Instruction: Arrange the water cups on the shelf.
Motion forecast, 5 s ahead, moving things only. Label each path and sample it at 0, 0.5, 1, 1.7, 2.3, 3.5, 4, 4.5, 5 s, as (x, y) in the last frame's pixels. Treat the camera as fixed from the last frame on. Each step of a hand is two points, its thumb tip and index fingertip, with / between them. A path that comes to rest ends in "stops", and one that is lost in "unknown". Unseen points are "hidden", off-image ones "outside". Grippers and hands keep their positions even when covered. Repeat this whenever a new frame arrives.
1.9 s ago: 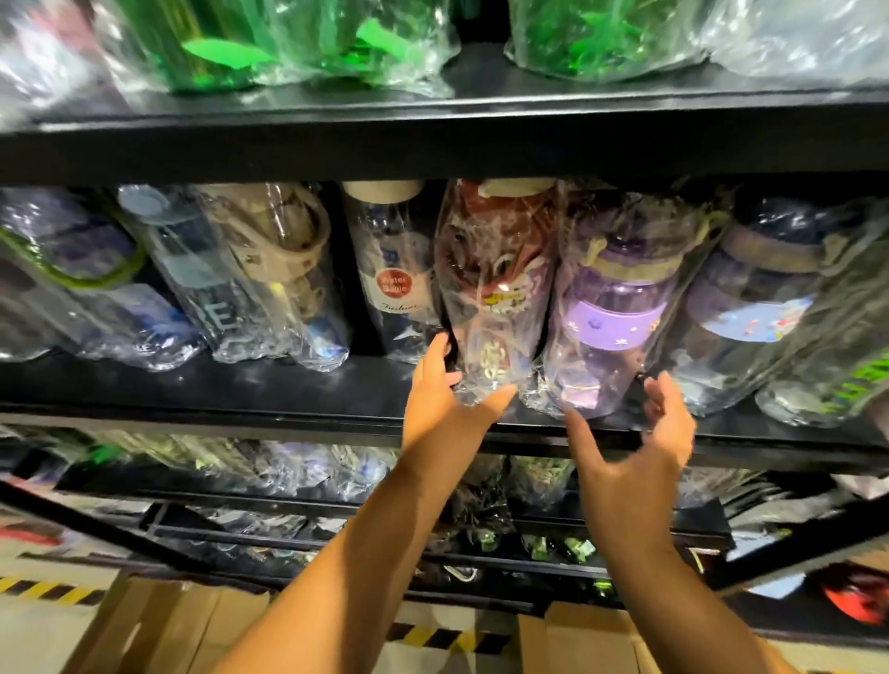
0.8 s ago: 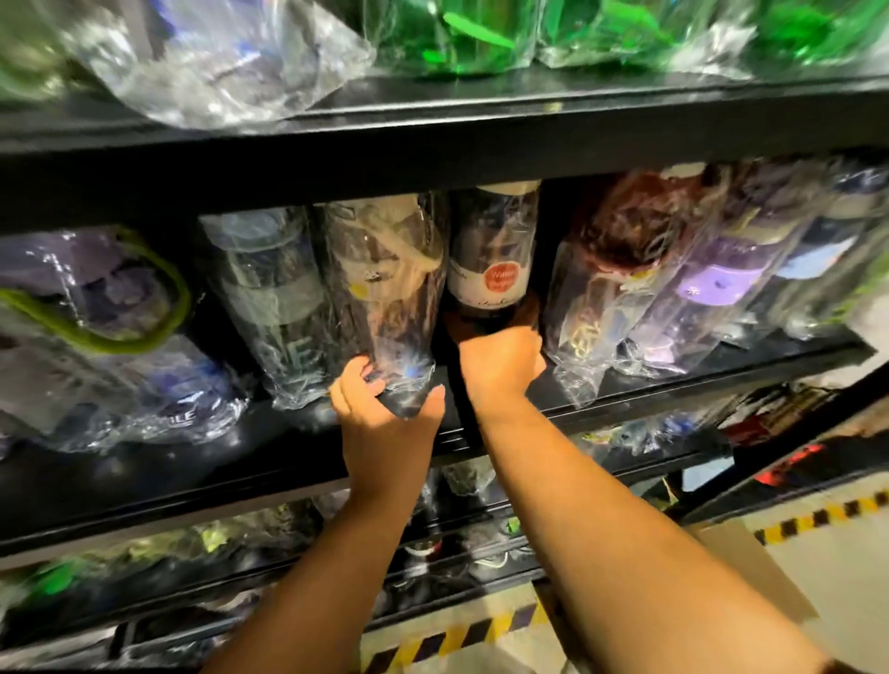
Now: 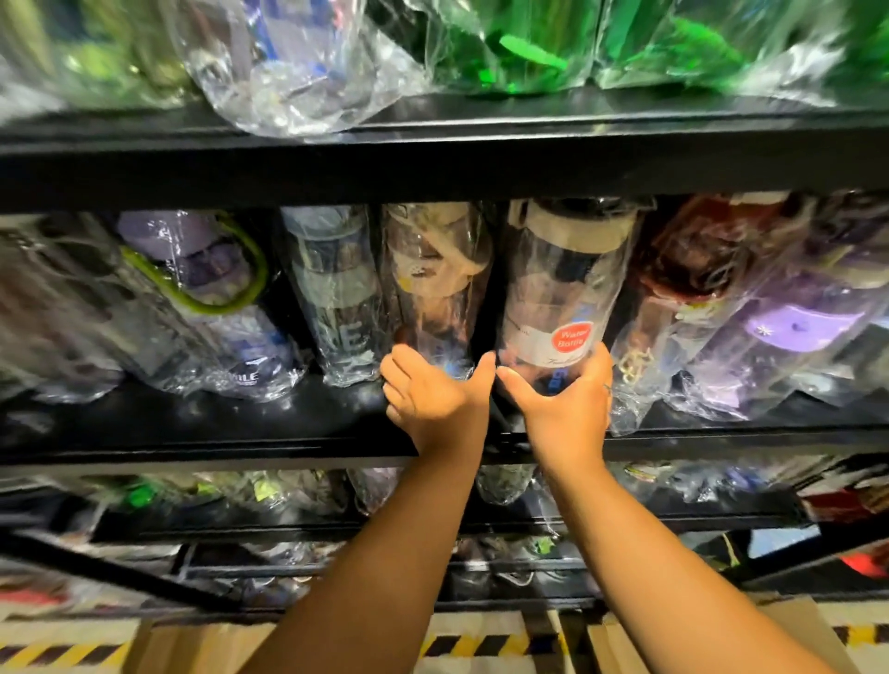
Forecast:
clear bottle with red round label: (560, 299) (558, 299) (563, 302) (554, 325) stops
beige bottle with strap: (438, 289) (434, 289) (440, 297) (461, 316) stops
blue-gray bottle with lettering: (338, 292) (338, 292) (338, 292) (338, 292) (338, 292) (364, 269) (336, 285) (341, 290) (331, 309)
left hand: (495, 352)/(417, 358) (467, 346)/(407, 355) (481, 366)/(397, 354) (360, 414)/(306, 379) (277, 353)/(196, 351) (256, 372)/(212, 360) (262, 372)/(222, 360) (259, 368)/(212, 359) (228, 408)/(160, 374)
right hand: (493, 366)/(570, 341) (502, 378)/(567, 340) (502, 378)/(570, 340) (477, 454)/(513, 410) (283, 371)/(381, 336) (333, 329)/(394, 338) (312, 351)/(359, 358) (300, 360)/(374, 350) (282, 451)/(342, 387)

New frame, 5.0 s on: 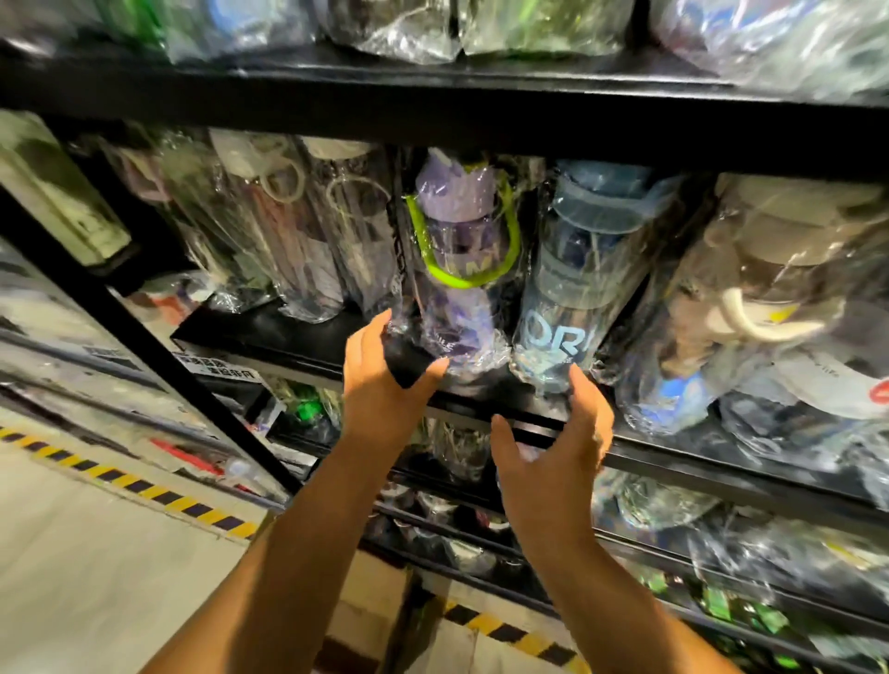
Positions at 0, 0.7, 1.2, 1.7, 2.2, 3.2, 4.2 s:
clear bottle with cream lid and loop: (358, 229) (358, 229) (379, 226) (366, 243) stops
white-lidded bottle with orange insert: (282, 225) (282, 225) (282, 225) (286, 224) (296, 222) (308, 239) (308, 239)
left hand: (448, 360)/(391, 314) (293, 318)/(259, 273) (299, 336)/(278, 284) (317, 304)/(274, 271) (330, 294)/(293, 284) (240, 289)/(190, 270) (248, 300)/(198, 266)
right hand: (498, 415)/(568, 369) (333, 313)/(413, 296) (354, 289)/(402, 307) (330, 309)/(402, 313) (333, 314)/(405, 305) (331, 322)/(406, 307) (327, 320)/(407, 302)

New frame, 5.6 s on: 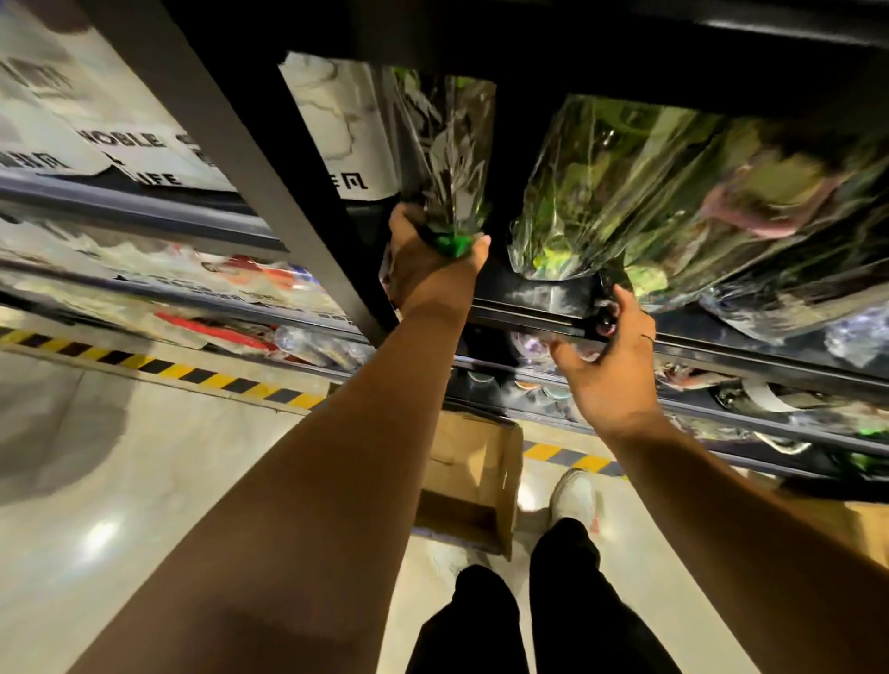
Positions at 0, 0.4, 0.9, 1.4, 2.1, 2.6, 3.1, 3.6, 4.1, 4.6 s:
dark green bottle: (447, 160) (442, 169) (437, 195) (437, 195) (437, 195) (437, 195) (437, 195) (437, 195) (437, 195) hidden
yellow-green bottle: (583, 188) (583, 188) (581, 185) (589, 179) (540, 196) (504, 212) stops
green bottle with pink handle: (729, 215) (729, 215) (729, 215) (734, 208) (664, 225) stops
black bottle with lime handle: (820, 257) (820, 257) (820, 257) (820, 257) (820, 257) (820, 257) (837, 241) (845, 237) (856, 250) (856, 250)
left hand: (488, 238)/(423, 211) (487, 259)/(410, 212) (590, 279)/(512, 230) (604, 260)/(529, 232) (575, 302)/(498, 256) (772, 366)/(705, 307) (875, 306)/(739, 253) (864, 297)/(739, 264) (814, 370)/(740, 324) outside
right hand: (554, 338)/(615, 287) (556, 342)/(601, 292) (621, 295)/(693, 293) (624, 273)/(707, 267) (627, 316)/(693, 290) (833, 357)/outside (876, 318)/outside (883, 301)/outside outside outside

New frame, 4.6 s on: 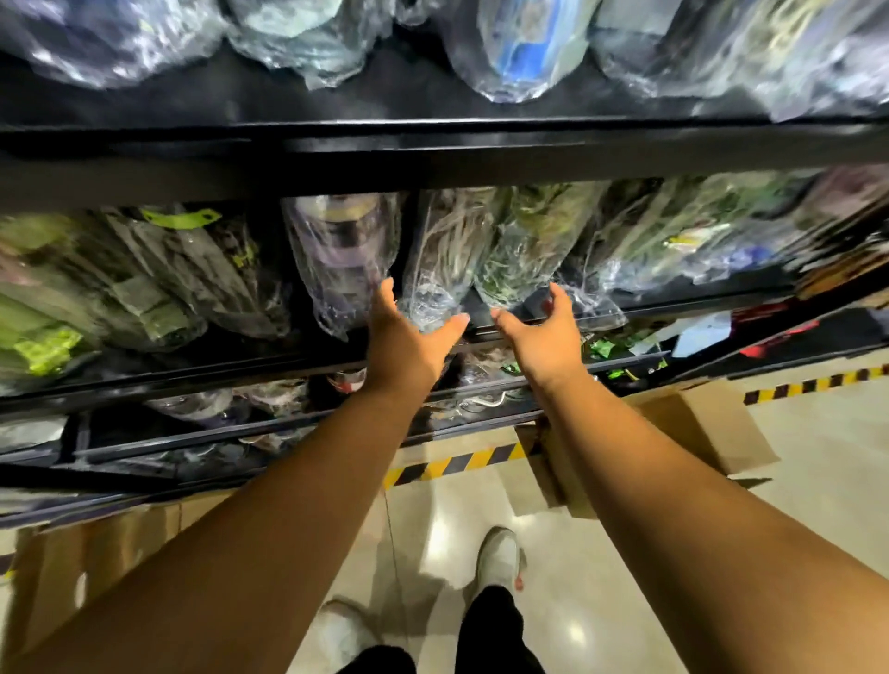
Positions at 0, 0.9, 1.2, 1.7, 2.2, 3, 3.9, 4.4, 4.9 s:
smoky bottle with cream lid: (447, 254) (429, 237) (429, 236) (441, 245) (441, 245) (441, 245) hidden hidden hidden
clear bottle with olive-green lid and band: (535, 243) (527, 228) (518, 228) (514, 232) (496, 247) stops
dark brown bottle: (618, 239) (618, 239) (618, 239) (618, 239) (618, 239) (584, 213) (557, 234) stops
green bottle with rabbit picture: (690, 233) (690, 233) (690, 233) (690, 233) (690, 233) (666, 209) (660, 214) stops
clear bottle with blue lid: hidden hidden (754, 207) (754, 207) (754, 207) (754, 207) (754, 207) (728, 194) (726, 200)
pink bottle: hidden hidden hidden (812, 204) (812, 204) (812, 204) (812, 204) (834, 194) (846, 199)
left hand: (462, 314)/(389, 279) (459, 289)/(402, 281) (460, 292)/(401, 277) (464, 342)/(391, 304) (621, 309)/(550, 269) (615, 266)/(544, 250) (735, 304)/(690, 273) (734, 245)/(676, 258) (737, 250)/(685, 253)
right hand: (492, 305)/(550, 282) (492, 288)/(531, 269) (480, 295)/(518, 271) (480, 312)/(519, 268) (640, 296)/(682, 276) (623, 265)/(657, 246) (755, 283)/(791, 270) (751, 246)/(783, 226) (744, 256)/(775, 231)

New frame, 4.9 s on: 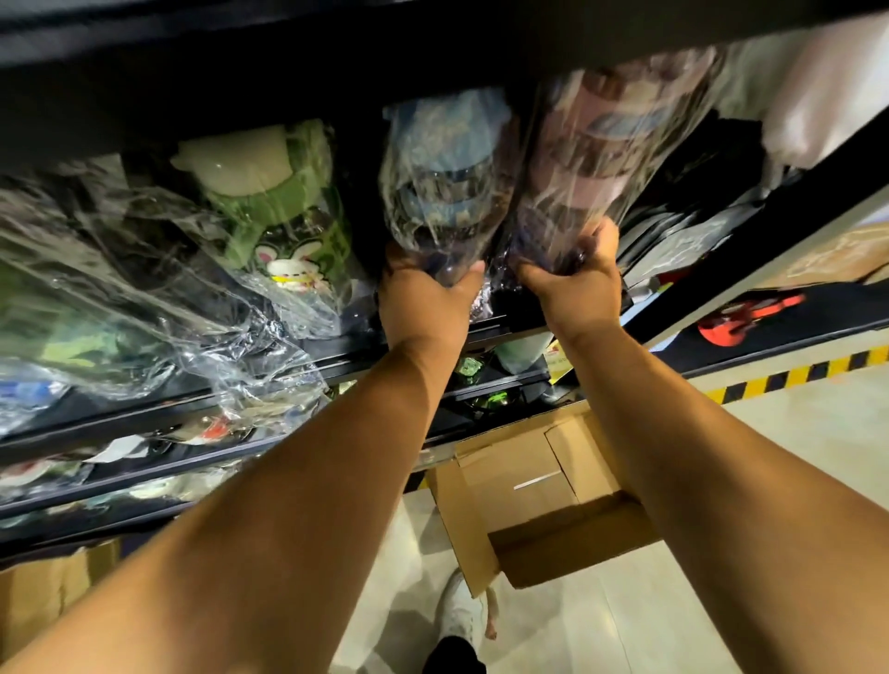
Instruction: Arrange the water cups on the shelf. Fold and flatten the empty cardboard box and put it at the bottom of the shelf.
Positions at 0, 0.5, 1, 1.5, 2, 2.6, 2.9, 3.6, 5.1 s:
clear bottle with blue lid: (447, 183) (440, 201) (440, 201) hidden hidden hidden hidden hidden hidden
pink bottle: (590, 164) (576, 209) (576, 209) hidden hidden hidden hidden hidden hidden
brown cardboard box with green print: (542, 493) (542, 493) (542, 493) (542, 493) (578, 473) (566, 504) (538, 528) (440, 561) (387, 554)
left hand: (487, 257)/(444, 263) (486, 414)/(425, 337) (552, 643)/(501, 526) (666, 535)/(624, 478) (663, 524)/(631, 478) (681, 495)/(631, 475) (610, 535)/(582, 515) (391, 636)/(375, 605) (489, 618)/(465, 549)
right hand: (510, 263)/(561, 217) (531, 396)/(590, 329) (628, 624)/(681, 563) (699, 516)/(732, 483) (709, 481)/(708, 485) (686, 550)/(687, 551) (623, 617)/(626, 606) (505, 585)/(518, 533) (509, 543)/(505, 526)

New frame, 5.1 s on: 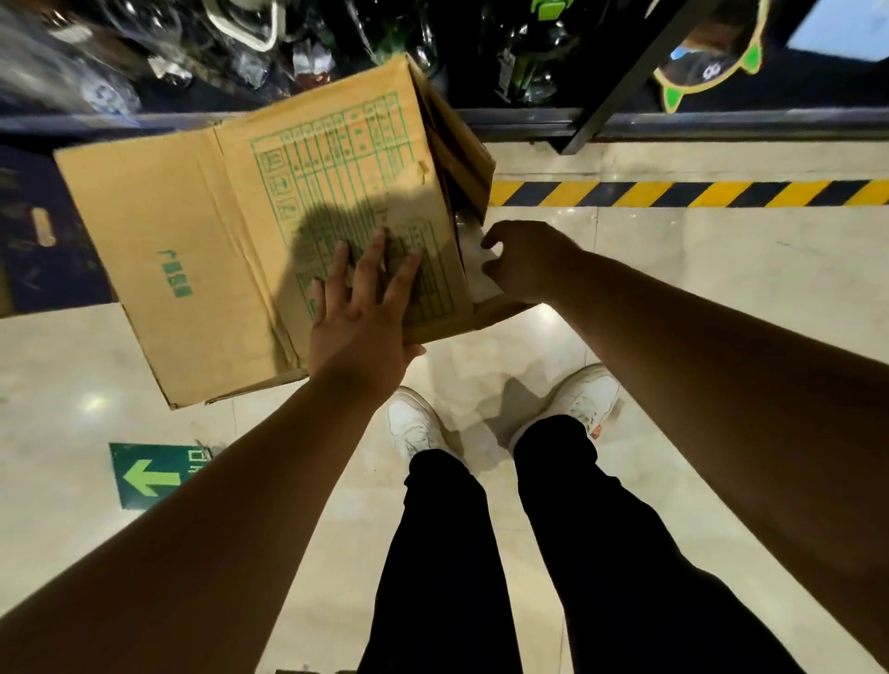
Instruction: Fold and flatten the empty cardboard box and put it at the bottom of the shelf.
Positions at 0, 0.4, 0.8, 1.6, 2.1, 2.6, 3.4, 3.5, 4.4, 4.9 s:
brown cardboard box with green print: (306, 236) (321, 275) (324, 269) (304, 295) (269, 316) (312, 328) (352, 352) (370, 359) (436, 356) (443, 353)
left hand: (422, 344)/(409, 243) (425, 394)/(410, 296) (415, 388)/(398, 300) (523, 224)/(452, 214) (303, 268)/(322, 257) (55, 271)/(113, 260) (304, 288)/(261, 213) (417, 377)/(397, 303) (454, 470)/(464, 457) (265, 420)/(267, 412)
right hand: (486, 263)/(489, 244) (452, 229)/(436, 263) (468, 232)/(491, 244) (475, 312)/(483, 309) (498, 290)/(538, 250) (513, 179)/(509, 173) (481, 191)/(485, 213) (507, 203)/(508, 238) (661, 240)/(638, 250) (744, 324)/(742, 287)

